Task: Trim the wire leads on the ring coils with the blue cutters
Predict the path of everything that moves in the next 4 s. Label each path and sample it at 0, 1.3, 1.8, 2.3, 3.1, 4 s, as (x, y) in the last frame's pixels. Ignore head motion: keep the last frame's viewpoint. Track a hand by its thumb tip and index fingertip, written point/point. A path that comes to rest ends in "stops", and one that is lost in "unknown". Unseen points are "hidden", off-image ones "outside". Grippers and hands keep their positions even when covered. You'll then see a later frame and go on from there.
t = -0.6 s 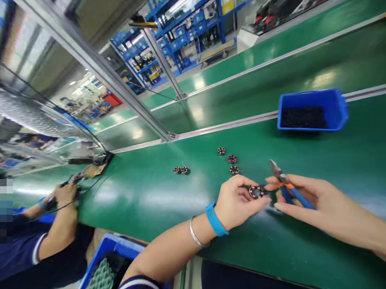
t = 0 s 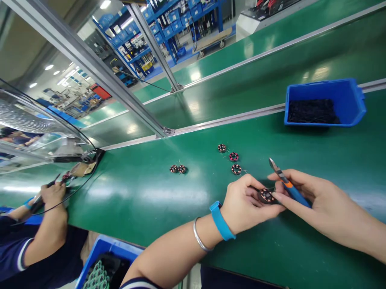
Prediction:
blue-handled cutters: (288, 184) (286, 186) (296, 184) (329, 165) (297, 185) (318, 170)
copper ring coil: (267, 196) (278, 206) (270, 204) (236, 197) (187, 164) (187, 164)
copper ring coil: (236, 169) (236, 169) (236, 169) (236, 169) (251, 192) (278, 204)
left hand: (310, 224)/(262, 194) (323, 240)/(260, 201) (312, 238)/(261, 200) (244, 204)/(236, 196) (260, 199)/(251, 189) (318, 232)/(268, 200)
right hand: (268, 191)/(266, 186) (265, 187)/(271, 190) (278, 197)/(275, 199) (302, 171)/(302, 170) (272, 197)/(271, 193) (281, 181)/(292, 179)

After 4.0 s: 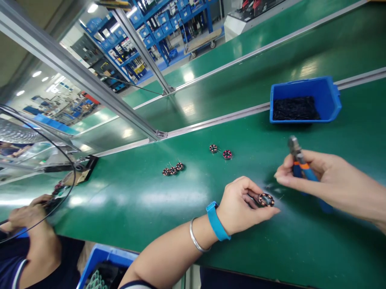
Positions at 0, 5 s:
blue-handled cutters: (301, 165) (308, 212)
copper ring coil: (266, 200) (257, 213)
left hand: (302, 224)/(259, 197) (294, 257)/(264, 204)
right hand: (267, 177)/(280, 174) (291, 214)/(292, 219)

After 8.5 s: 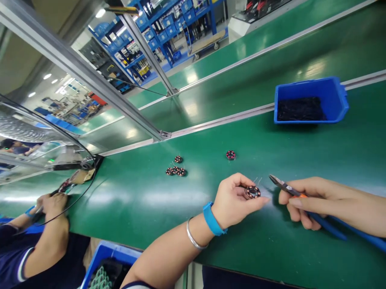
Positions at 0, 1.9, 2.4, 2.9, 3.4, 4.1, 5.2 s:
blue-handled cutters: (299, 195) hidden (303, 215) (303, 215) (303, 210) (300, 214) (300, 198)
copper ring coil: (253, 192) (252, 203) (255, 211) (255, 211) (255, 209) (255, 208) (185, 161)
left hand: (291, 213)/(253, 191) (278, 234)/(269, 205) (272, 238)/(275, 214) (269, 243)/(274, 215) (277, 252)/(265, 206) (285, 247)/(264, 205) (231, 166)/(238, 150)

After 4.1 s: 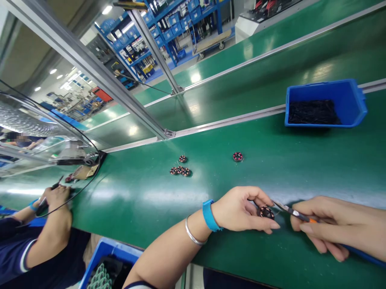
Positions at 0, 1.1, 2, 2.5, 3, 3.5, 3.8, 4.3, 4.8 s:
blue-handled cutters: (309, 220) (310, 204) (300, 186) (307, 184) (327, 181) (319, 194) (329, 185) (336, 189) (327, 217)
copper ring coil: (267, 213) (189, 160) stops
red ring coil: (238, 157) (238, 159) (270, 200) (275, 206) (274, 206) (275, 203) (277, 204) (266, 195) (266, 201)
left hand: (297, 255)/(272, 209) (236, 168)/(244, 152) (296, 216)/(265, 201) (293, 217)/(268, 208) (301, 217)/(268, 206) (306, 215)/(265, 201) (310, 220)/(268, 200) (311, 216)/(266, 195) (305, 241)/(269, 200)
right hand: (294, 224)/(304, 242) (297, 204)/(284, 210) (275, 186)/(286, 194) (279, 186)/(295, 192) (282, 188)/(300, 195) (281, 192)/(298, 198) (283, 186)/(302, 195) (298, 193)/(314, 204) (296, 218)/(319, 235)

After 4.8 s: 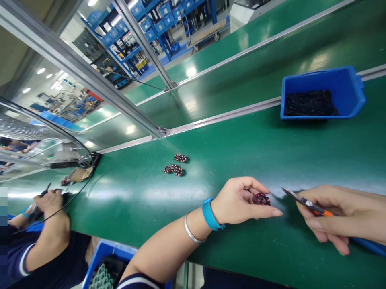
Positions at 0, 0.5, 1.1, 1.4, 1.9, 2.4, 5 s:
blue-handled cutters: (323, 212) (315, 211) (317, 216) (317, 215) (318, 210) (305, 211) hidden
red ring coil: (261, 199) (263, 205) (264, 208) (264, 208) (264, 209) (265, 208) hidden
small cluster of ring coils: (171, 169) (171, 169) (171, 169) (171, 169) (171, 169) (171, 169) (184, 167)
left hand: (300, 238)/(265, 196) (300, 248)/(274, 204) (287, 233)/(278, 209) (299, 245)/(279, 210) (286, 240)/(276, 206) (301, 252)/(275, 206) (202, 166)/(193, 163)
right hand: (292, 214)/(314, 229) (292, 217)/(310, 230) (292, 219)/(311, 232) (294, 217)/(312, 232) (287, 213)/(313, 230) (279, 216)/(302, 234) unknown

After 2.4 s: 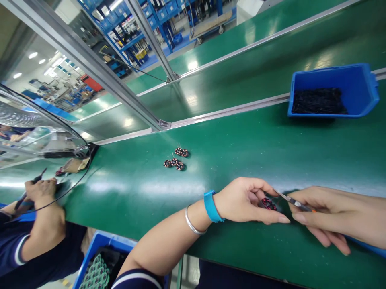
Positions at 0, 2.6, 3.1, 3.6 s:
blue-handled cutters: (309, 210) hidden hidden (299, 188)
small cluster of ring coils: (171, 163) (183, 163) (184, 155) (198, 121)
left hand: (305, 249)/(277, 203) (202, 161)/(194, 158) (198, 159)/(191, 153) (202, 123)/(197, 117)

